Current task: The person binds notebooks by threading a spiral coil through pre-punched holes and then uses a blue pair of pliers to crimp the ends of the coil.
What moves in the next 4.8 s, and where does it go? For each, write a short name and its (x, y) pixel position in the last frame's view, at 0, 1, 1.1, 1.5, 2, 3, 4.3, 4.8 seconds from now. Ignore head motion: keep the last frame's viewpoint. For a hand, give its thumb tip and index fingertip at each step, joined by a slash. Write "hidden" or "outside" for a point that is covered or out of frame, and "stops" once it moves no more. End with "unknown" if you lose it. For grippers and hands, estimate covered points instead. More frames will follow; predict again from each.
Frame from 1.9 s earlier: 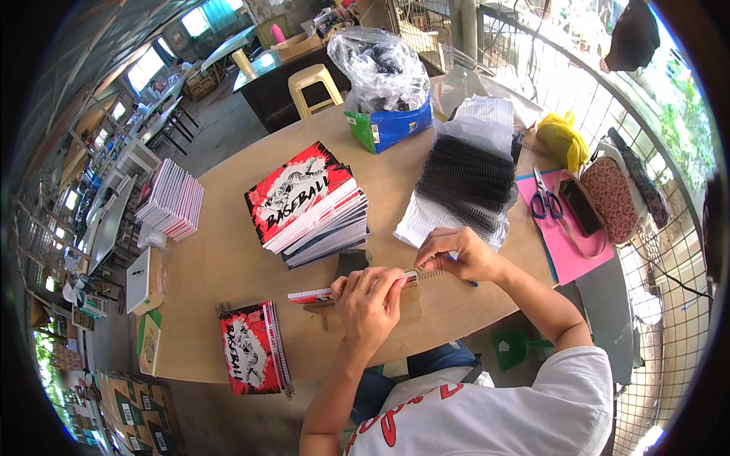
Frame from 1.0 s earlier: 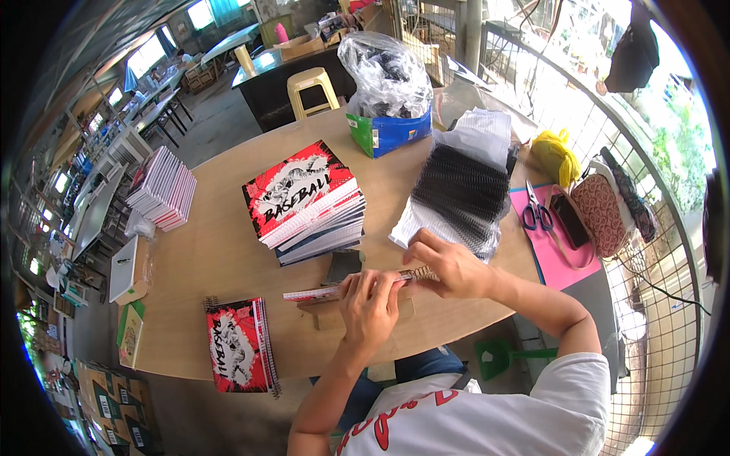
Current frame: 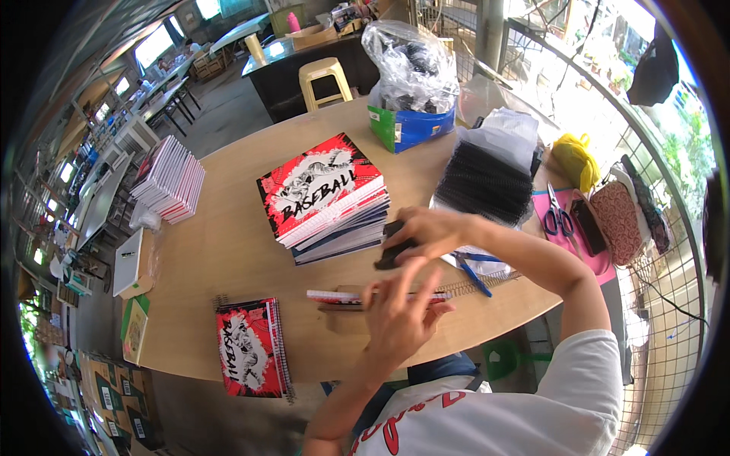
red Baseball notebook: (374, 300) (376, 298) (380, 297) (393, 295) (396, 294) (403, 291) (389, 291) (399, 287)
black spiral coil: (474, 285) (472, 286) (470, 284) (458, 286) (451, 290) (419, 286) (398, 285) (406, 282)
dark green rubber pad: (395, 245) (414, 279) (422, 264) (413, 266) (409, 272) (391, 262) stops
blue-handled pliers: (472, 267) (472, 267) (472, 267) (472, 267) (472, 267) (472, 267) (472, 267) (501, 234)
left hand: (445, 295)/(433, 285) (430, 301)/(394, 270) (397, 293)/(345, 279) (392, 299)/(343, 291) (394, 297)/(344, 286) (349, 291)/(331, 283) (339, 288)/(329, 282) (347, 286)/(339, 278)
right hand: (402, 267)/(388, 251) (420, 270)/(414, 267) (427, 258)/(420, 255) (415, 261)/(412, 258) (398, 263)/(394, 265) (379, 262)/(385, 257) (473, 253)/(482, 244) (489, 253)/(501, 221)

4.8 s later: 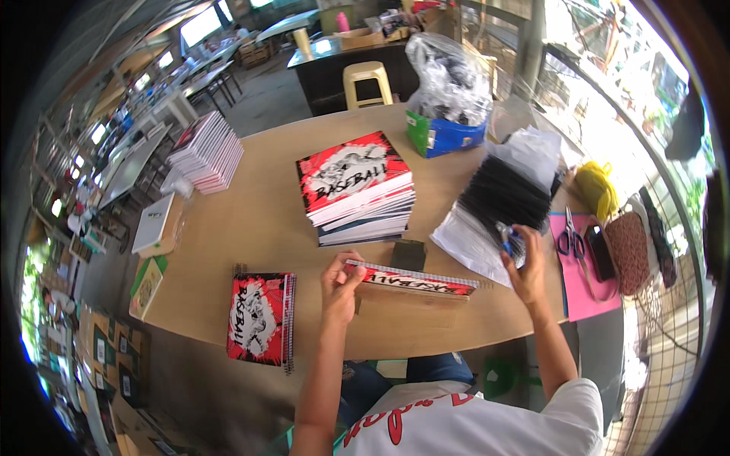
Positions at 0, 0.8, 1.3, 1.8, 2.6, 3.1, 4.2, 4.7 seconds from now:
red Baseball notebook: (411, 280) (406, 282) (240, 319) (261, 321) (251, 319) (240, 315) stops
red Baseball notebook: (351, 170) (351, 170) (351, 170) (351, 170) (351, 170) (351, 170) (386, 300) (365, 365)
black spiral coil: (417, 275) (434, 269) (293, 286) (300, 315) (293, 318) (286, 317) hidden hidden
blue-handled pliers: (510, 239) (363, 252) (505, 207) (513, 273) (505, 278) stops
slotted wooden stand: (412, 303) (412, 303) (412, 303) (412, 303) (412, 303) (407, 292) (398, 293) (398, 293)
left hand: (363, 270)/(357, 261) (372, 262)/(371, 256) (216, 215)/(226, 217) (289, 271)/(288, 271) (216, 336)/(227, 326) (265, 229)/(257, 216) (359, 252)/(348, 244) (357, 316)/(361, 295)
right hand: (498, 258)/(512, 229) (390, 260)/(377, 248) (507, 219)/(497, 188) (510, 281)/(513, 259) (271, 278)/(284, 261) (431, 301)/(421, 270) (394, 243)/(377, 229) (403, 376)/(373, 328)

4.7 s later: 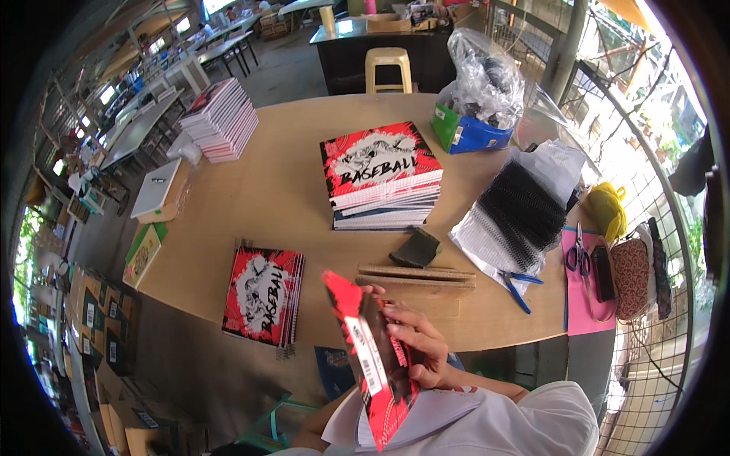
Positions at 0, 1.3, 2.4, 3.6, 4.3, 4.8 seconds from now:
red Baseball notebook: (374, 359) (353, 115) (370, 126) (359, 117) (359, 246) (412, 269)
left hand: (370, 308)/(376, 286) (299, 131)/(295, 112) (328, 106)/(281, 84) (327, 140)/(314, 119) (333, 267)/(320, 248) (361, 257)/(350, 241)
right hand: (417, 376)/(390, 324) (418, 103)/(416, 79) (402, 105)/(414, 91) (393, 123)/(395, 117) (401, 262)/(409, 249) (462, 285)/(468, 248)

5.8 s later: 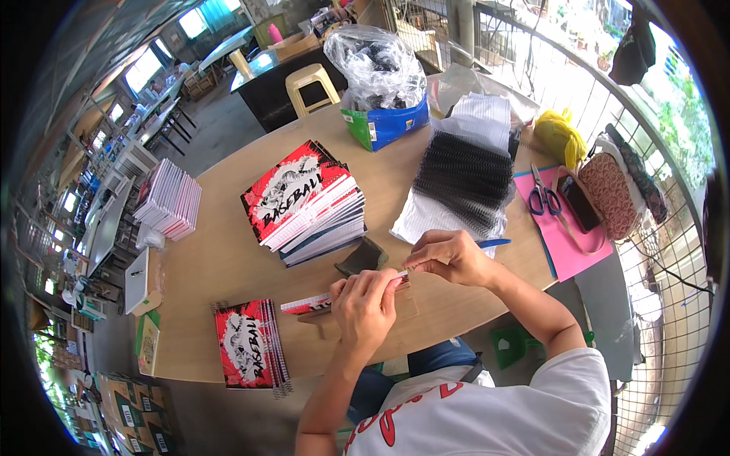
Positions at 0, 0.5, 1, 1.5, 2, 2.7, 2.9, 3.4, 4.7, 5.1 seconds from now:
black spiral coil: (439, 260) (439, 256) (443, 281) (443, 273) (440, 282) (443, 280) (442, 274) (437, 280) (451, 288) (448, 283)
dark green rubber pad: (362, 258) (362, 258) (362, 258) (362, 258) (362, 258) (362, 258) (362, 258) (362, 258) (399, 282) (395, 278)
left hand: (396, 277)/(393, 275) (395, 280)/(394, 276) (397, 297)/(403, 288) (389, 284)/(390, 279) (387, 292)/(391, 286) (400, 284)/(391, 279) (395, 285)/(385, 279) (389, 292)/(385, 289) (397, 305)/(365, 283) (366, 300)/(326, 299)
right hand: (417, 271)/(406, 263) (415, 264)/(407, 257) (424, 294)/(413, 290) (414, 282)/(411, 271) (414, 293)/(409, 280) (412, 291)/(405, 282) (410, 290)/(403, 279) (397, 303)/(386, 265) (406, 280)/(403, 267) (402, 274)/(390, 270)

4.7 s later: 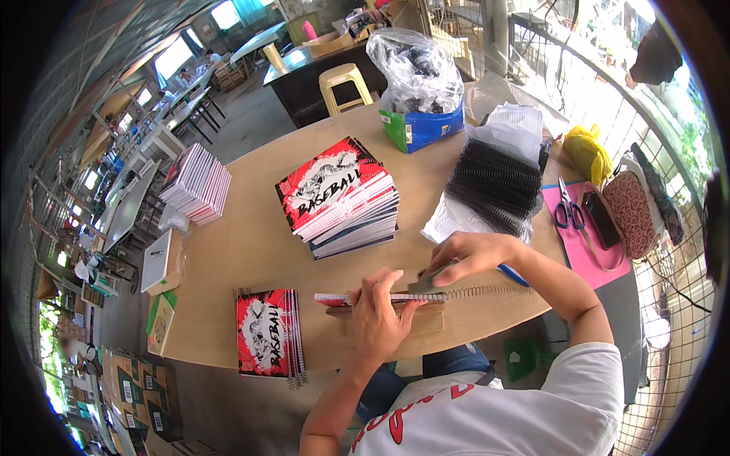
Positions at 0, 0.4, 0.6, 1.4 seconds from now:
red Baseball notebook: (380, 299) (386, 295) (401, 291) (410, 291)
left hand: (427, 302)/(399, 278) (397, 295)/(357, 291) (412, 293)/(373, 289) (415, 291)/(378, 284)
right hand: (438, 278)/(434, 267) (436, 272)/(422, 268) (440, 272)/(440, 259) (423, 273)/(422, 259)

